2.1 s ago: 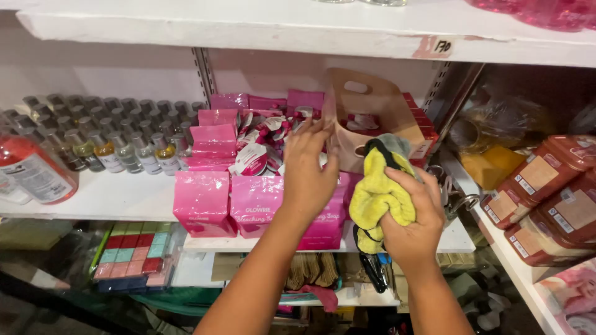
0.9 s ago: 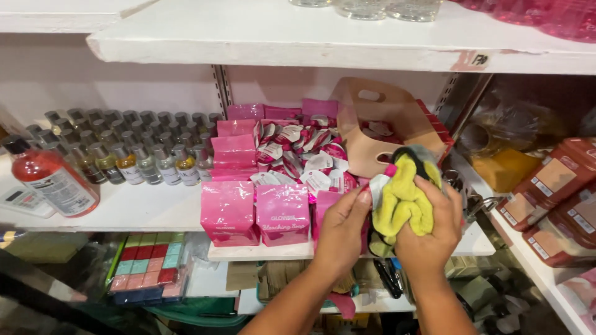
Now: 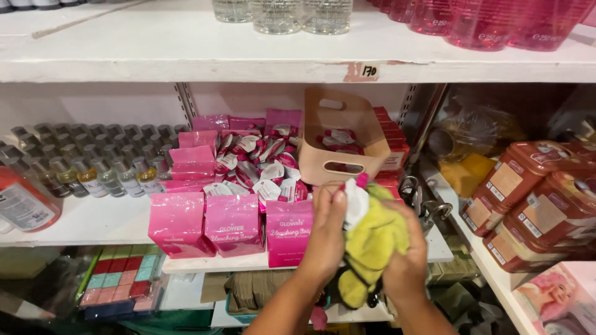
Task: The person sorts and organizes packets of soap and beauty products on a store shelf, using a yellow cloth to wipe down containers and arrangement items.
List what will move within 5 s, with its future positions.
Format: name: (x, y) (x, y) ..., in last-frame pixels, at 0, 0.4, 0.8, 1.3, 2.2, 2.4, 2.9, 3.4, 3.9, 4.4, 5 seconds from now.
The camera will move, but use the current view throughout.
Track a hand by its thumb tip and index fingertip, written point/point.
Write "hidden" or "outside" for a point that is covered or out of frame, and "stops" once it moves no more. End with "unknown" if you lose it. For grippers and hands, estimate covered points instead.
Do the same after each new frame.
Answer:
yellow cloth with black trim: (372, 242) (388, 232) (379, 216) (302, 217) (301, 240) (313, 243) (344, 244) (346, 222) (307, 221) (296, 214) (340, 235)
pink and white spouted sachet: (355, 202) (339, 149) (335, 138) hidden hidden hidden hidden hidden hidden hidden hidden
pink and white spouted sachet: hidden hidden hidden hidden (297, 194) (305, 190) (334, 169) hidden hidden hidden hidden
pink and white spouted sachet: hidden hidden hidden hidden hidden hidden hidden hidden hidden (283, 197) (316, 207)
left hand: (335, 193)/(348, 198) (326, 149)/(329, 153) (310, 137)/(294, 125) (255, 199)/(251, 173) (292, 200)/(294, 203) (296, 195)/(299, 202) (318, 171)/(316, 176) (284, 185)/(266, 162) (264, 181)/(253, 176) (281, 199)/(282, 200) (303, 187)/(302, 191)
right hand: (380, 230)/(383, 204) (412, 220)/(406, 191) (393, 209)/(401, 182) (306, 219)/(315, 189) (308, 238)/(321, 208) (321, 238)/(330, 208) (347, 245)/(351, 212) (350, 225)/(362, 195) (310, 225)/(328, 195) (296, 220)/(307, 198) (351, 224)/(355, 196)

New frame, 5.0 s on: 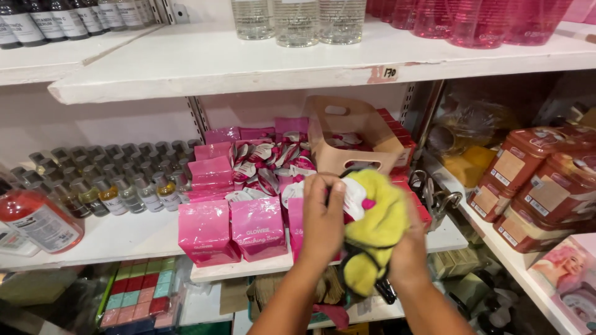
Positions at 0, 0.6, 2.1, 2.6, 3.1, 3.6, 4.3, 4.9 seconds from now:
yellow cloth with black trim: (374, 225) (409, 212) (367, 211) (388, 206) (401, 227) (421, 220) (379, 220) (336, 211)
pink and white spouted sachet: (352, 200) (384, 195) hidden hidden hidden hidden hidden hidden
pink and white spouted sachet: hidden hidden (304, 181) (345, 212) (369, 225) (374, 127) hidden hidden
left hand: (338, 183)/(336, 186) (388, 200)/(392, 194) (301, 174)/(291, 176) (338, 197)/(334, 199) (365, 206)/(361, 207) (360, 132)/(352, 119) (307, 155)/(297, 166) (316, 204)/(308, 212)
right hand: (384, 214)/(384, 188) (410, 203)/(425, 177) (382, 203)/(389, 183) (401, 196)/(404, 175) (434, 206)/(403, 191) (461, 202)/(432, 181) (404, 210)/(397, 188) (348, 209)/(350, 180)

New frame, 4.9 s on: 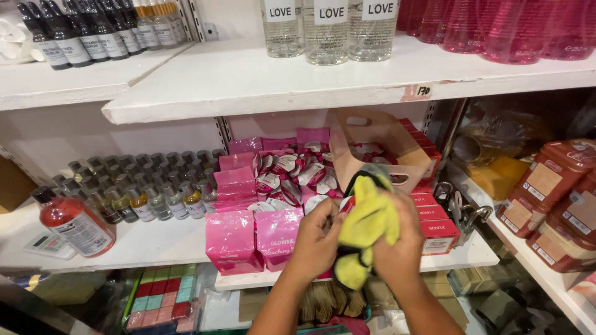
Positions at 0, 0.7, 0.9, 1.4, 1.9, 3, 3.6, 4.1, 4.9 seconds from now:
yellow cloth with black trim: (366, 223) (414, 238) (478, 212) (447, 221) (394, 230) (384, 260) (456, 211) (417, 216) (372, 229)
pink and white spouted sachet: (346, 206) (380, 224) (392, 201) hidden hidden hidden hidden hidden hidden
pink and white spouted sachet: hidden hidden hidden hidden hidden (373, 200) (389, 162) hidden hidden
left hand: (344, 215)/(336, 224) (370, 217)/(360, 222) (374, 200)/(372, 209) (354, 162)/(345, 162) (321, 202)/(311, 188) (360, 185)/(362, 188) (370, 158)/(368, 162) (359, 170)/(349, 158) (323, 203)/(322, 184)
right hand: (378, 222)/(381, 192) (433, 200)/(407, 188) (491, 192)/(449, 175) (492, 191)/(447, 176) (423, 208)/(399, 195) (396, 234)/(388, 205) (498, 198)/(470, 175) (436, 208)/(437, 183) (378, 217)/(381, 198)

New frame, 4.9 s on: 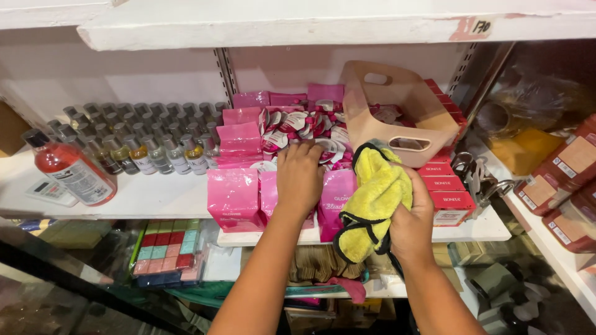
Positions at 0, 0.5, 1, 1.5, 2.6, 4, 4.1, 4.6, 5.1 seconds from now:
yellow cloth with black trim: (374, 200) (371, 200) (388, 183) (419, 209) (387, 195) (383, 188) (390, 196) (454, 192) (454, 215)
pink and white spouted sachet: hidden hidden (362, 166) (396, 191) hidden hidden hidden hidden hidden
pink and white spouted sachet: hidden hidden hidden hidden hidden (352, 172) (366, 174) (419, 183) (422, 118)
left hand: (323, 168)/(323, 147) (328, 156)/(322, 146) (356, 182)/(355, 179) (375, 183)/(376, 186) (323, 148)/(315, 152) (330, 172)/(325, 177) (341, 173)/(339, 177) (406, 182)/(403, 187) (400, 127)/(397, 133)
right hand: (382, 187)/(388, 166) (378, 187)/(385, 165) (383, 199)/(391, 168) (443, 181)/(415, 167) (394, 187)/(396, 160) (392, 184)/(405, 165) (405, 182)/(414, 159) (479, 173)/(454, 152) (471, 208)/(475, 183)

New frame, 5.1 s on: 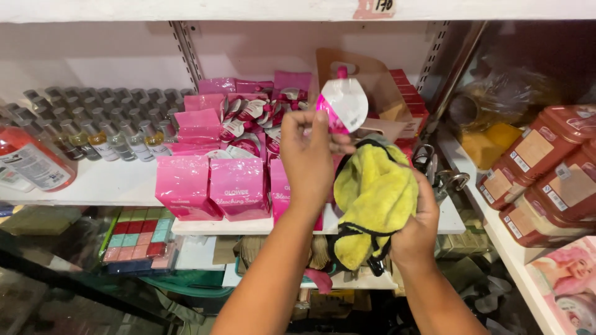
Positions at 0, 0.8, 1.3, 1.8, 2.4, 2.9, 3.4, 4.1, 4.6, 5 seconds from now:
yellow cloth with black trim: (374, 200) (304, 194) (261, 186) (256, 187) (324, 170) (342, 197) (398, 181) (337, 190) (309, 187) (307, 188)
pink and white spouted sachet: hidden hidden hidden (231, 140) (287, 150) (322, 164) (342, 157) hidden hidden hidden
left hand: (320, 112)/(320, 119) (258, 147)/(250, 151) (236, 157)/(218, 144) (233, 148)/(225, 130) (272, 148)/(267, 150) (316, 163)/(311, 166) (330, 158)/(324, 161) (248, 143)/(247, 136) (265, 161)/(286, 132) (281, 158)/(297, 132)
right hand: (389, 193)/(395, 169) (307, 192)/(308, 166) (265, 185)/(259, 156) (260, 180)/(260, 153) (333, 158)/(345, 137) (349, 186)/(351, 153) (415, 168)/(430, 153) (347, 187)/(359, 159) (312, 183)/(319, 152) (308, 183)/(316, 152)

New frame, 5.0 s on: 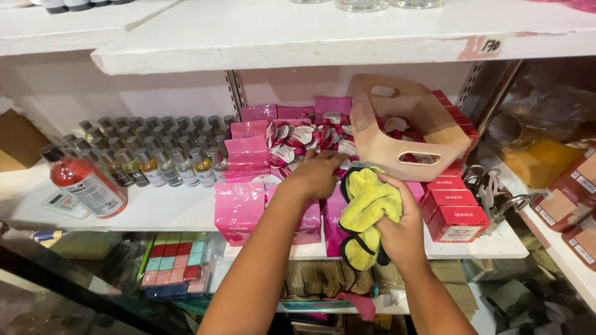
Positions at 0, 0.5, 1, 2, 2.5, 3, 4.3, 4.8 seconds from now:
yellow cloth with black trim: (368, 212) (369, 199) (421, 204) (442, 218) (378, 223) (362, 224) (434, 208) (488, 203)
pink and white spouted sachet: hidden (338, 152) (375, 190) hidden hidden hidden hidden hidden
pink and white spouted sachet: hidden hidden hidden hidden hidden hidden (377, 192) (411, 178)
left hand: (332, 182)/(347, 156) (323, 161)/(330, 163) (350, 191)/(361, 195) (375, 154)/(373, 146) (330, 184)/(323, 171) (337, 184)/(323, 174) (356, 184)/(357, 186) (391, 177)/(389, 181)
right hand: (369, 207)/(376, 177) (374, 204)/(390, 167) (442, 185)/(434, 169) (465, 207)/(466, 178) (388, 210)/(392, 180) (369, 217)/(373, 183) (456, 196)/(445, 174) (534, 193)/(505, 167)

